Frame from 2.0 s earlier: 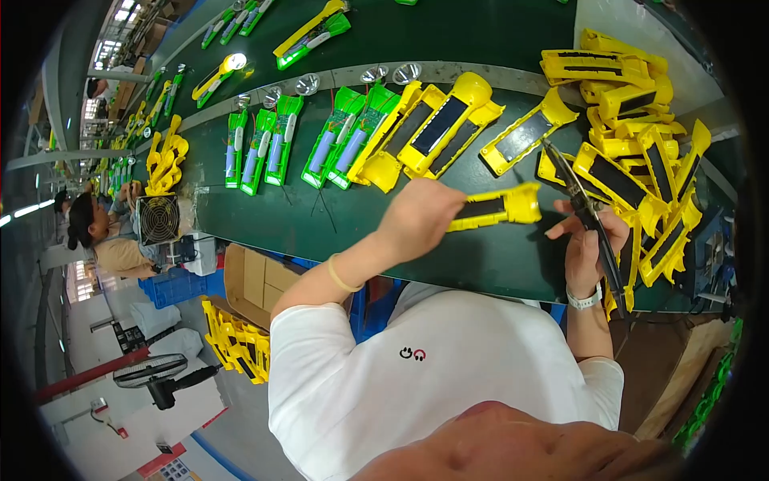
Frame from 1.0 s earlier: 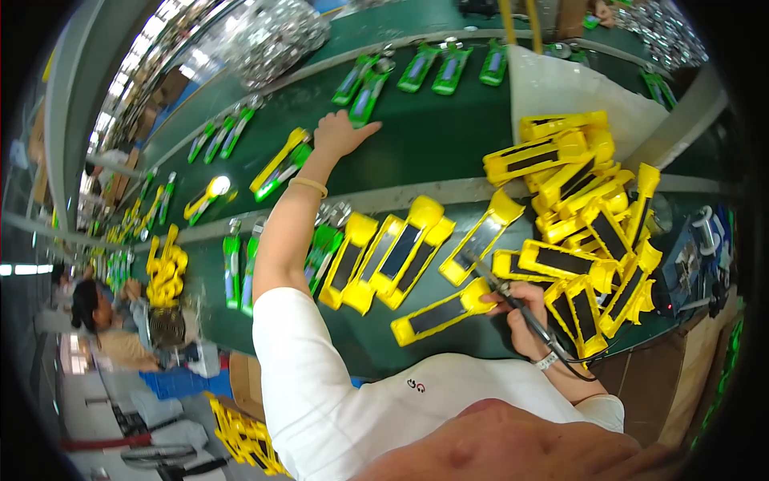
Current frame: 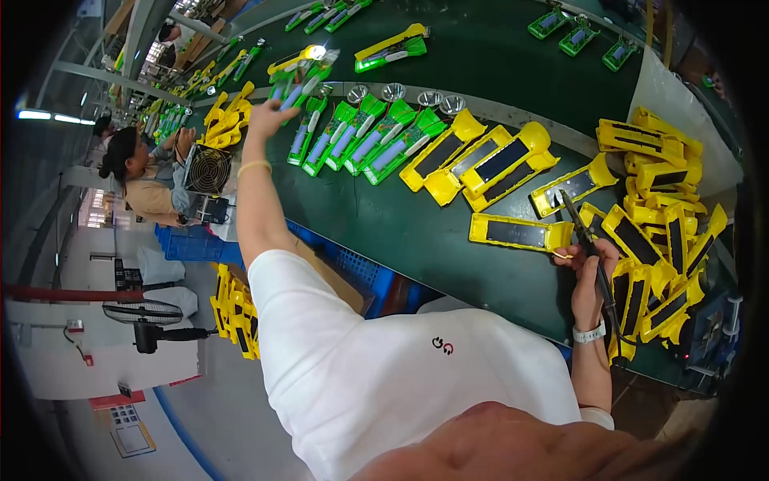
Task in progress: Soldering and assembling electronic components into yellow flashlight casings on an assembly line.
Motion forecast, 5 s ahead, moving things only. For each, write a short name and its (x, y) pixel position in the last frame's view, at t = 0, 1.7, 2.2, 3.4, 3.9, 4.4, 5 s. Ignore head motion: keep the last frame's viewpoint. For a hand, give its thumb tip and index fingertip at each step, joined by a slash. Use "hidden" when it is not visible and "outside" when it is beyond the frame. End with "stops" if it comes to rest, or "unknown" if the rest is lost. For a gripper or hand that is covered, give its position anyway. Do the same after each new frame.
soldering iron: (586, 243) (579, 295) (578, 291) (584, 300) (577, 300) (591, 289) (581, 272)
green flashlight body with battery: (306, 87) (504, 244) stops
green flashlight body with battery: (281, 88) (281, 143) stops
left hand: (296, 112)/(280, 108) (492, 251)/(498, 246) (491, 251)/(499, 246) (484, 259)/(502, 254) (483, 257)/(505, 252) (484, 256)/(505, 252) (524, 257)/(530, 251)
right hand: (590, 256)/(591, 240) (563, 288)/(581, 285) (563, 288)/(577, 282) (573, 294)/(587, 290) (563, 293)/(579, 291) (581, 296)/(594, 283) (558, 278)/(584, 258)

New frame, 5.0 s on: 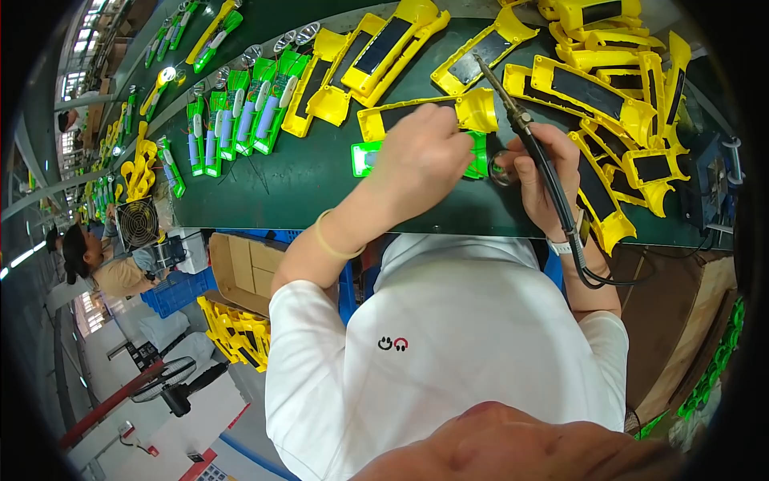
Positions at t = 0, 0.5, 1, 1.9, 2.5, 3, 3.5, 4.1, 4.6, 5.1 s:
soldering iron: (536, 150) (595, 125) (562, 175) (523, 128) (544, 143) (512, 145) (504, 160) (506, 159) (510, 93) (554, 96)
yellow casing with solar panel: (423, 115) (423, 115) (432, 129) (430, 133) (435, 145) (425, 141) (417, 139) (417, 141) (431, 146) (431, 146)
green flashlight body with battery: (421, 158) (417, 157) (399, 161) (406, 177) stops
left hand: (457, 157)/(460, 148) (451, 143)/(452, 134) (438, 147)/(440, 142) (436, 145)/(435, 142) (427, 188)/(416, 166) (387, 160)/(392, 140) (381, 147)/(382, 140) (380, 146)/(379, 140) (381, 141)/(381, 137) (393, 114)/(395, 103)
right hand: (509, 167)/(532, 132) (603, 124)/(588, 105) (540, 171)/(554, 163) (507, 135)/(522, 118) (524, 141)/(534, 131) (488, 141)/(511, 135) (469, 152)/(491, 147) (475, 154)/(494, 143) (482, 86)/(492, 67) (548, 92)/(552, 76)

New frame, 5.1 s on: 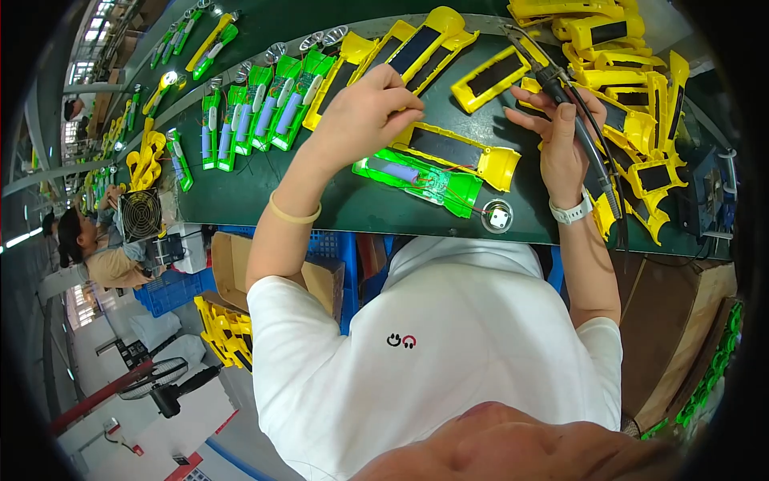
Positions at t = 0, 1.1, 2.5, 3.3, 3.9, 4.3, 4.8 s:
soldering iron: (567, 108) (525, 105) (607, 111) (559, 190) (542, 200) (548, 192) (550, 194)
yellow casing with solar panel: (452, 150) outside (292, 10) stops
green flashlight body with battery: (419, 178) (330, 4) (291, 20) stops
yellow casing with solar panel: (497, 75) (429, 118) stops
left hand: (417, 119)/(419, 109) (316, 17)/outside (404, 183)/(411, 141) (437, 185)/(445, 178) (429, 178)/(428, 167) (429, 176)/(430, 168) (403, 181)/(409, 157)
right hand: (563, 103)/(564, 90) (533, 123)/(530, 93) (632, 133)/(611, 105) (554, 183)/(560, 180) (519, 197)/(533, 189) (535, 188)/(545, 181) unknown

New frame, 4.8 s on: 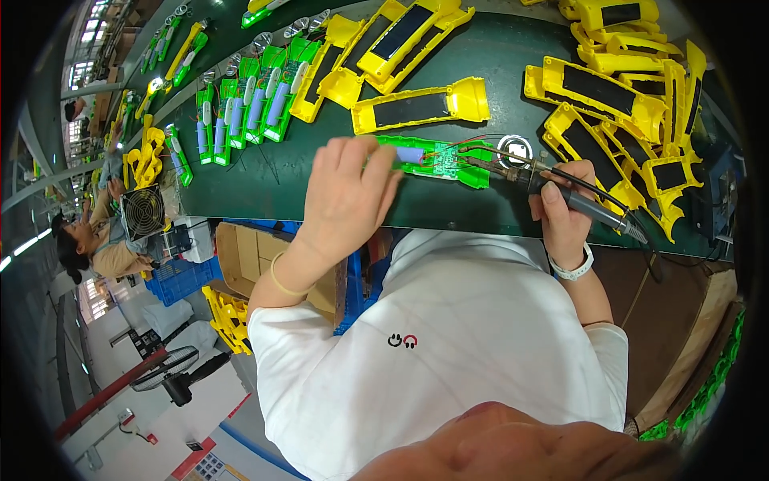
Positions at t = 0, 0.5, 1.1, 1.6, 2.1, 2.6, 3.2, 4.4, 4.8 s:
soldering iron: (554, 190) (556, 193) (551, 192) (547, 185) (602, 191) (603, 119) (570, 156) (581, 169) (552, 138)
yellow casing with solar panel: (418, 108) (418, 108) (418, 108) (418, 108) (418, 108) (418, 108) (423, 123) (433, 127) (439, 133)
green flashlight body with battery: (428, 159) (426, 159) (423, 157) (424, 157) (425, 155) (421, 159) (390, 156) (416, 167) (416, 167)
left hand: (393, 175)/(398, 151) (416, 178)/(429, 166) (421, 179)/(432, 164) (420, 184)/(427, 166) (430, 179)/(433, 158) (448, 147)/(442, 127) (429, 139)/(430, 129) (444, 140)/(441, 134) (453, 148)/(450, 141)

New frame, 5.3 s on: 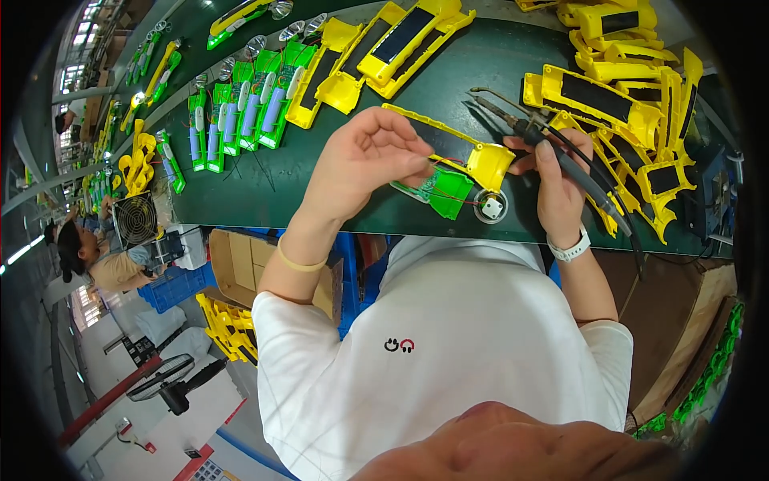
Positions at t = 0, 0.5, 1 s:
soldering iron: (553, 154) (500, 154) (488, 148)
yellow casing with solar panel: (445, 142) (416, 128) (415, 129)
left hand: (428, 159)/(418, 147) (382, 133)/(386, 126) (382, 131)/(384, 124)
right hand: (541, 146)/(553, 136) (475, 150)/(495, 140) (459, 147)/(479, 137)

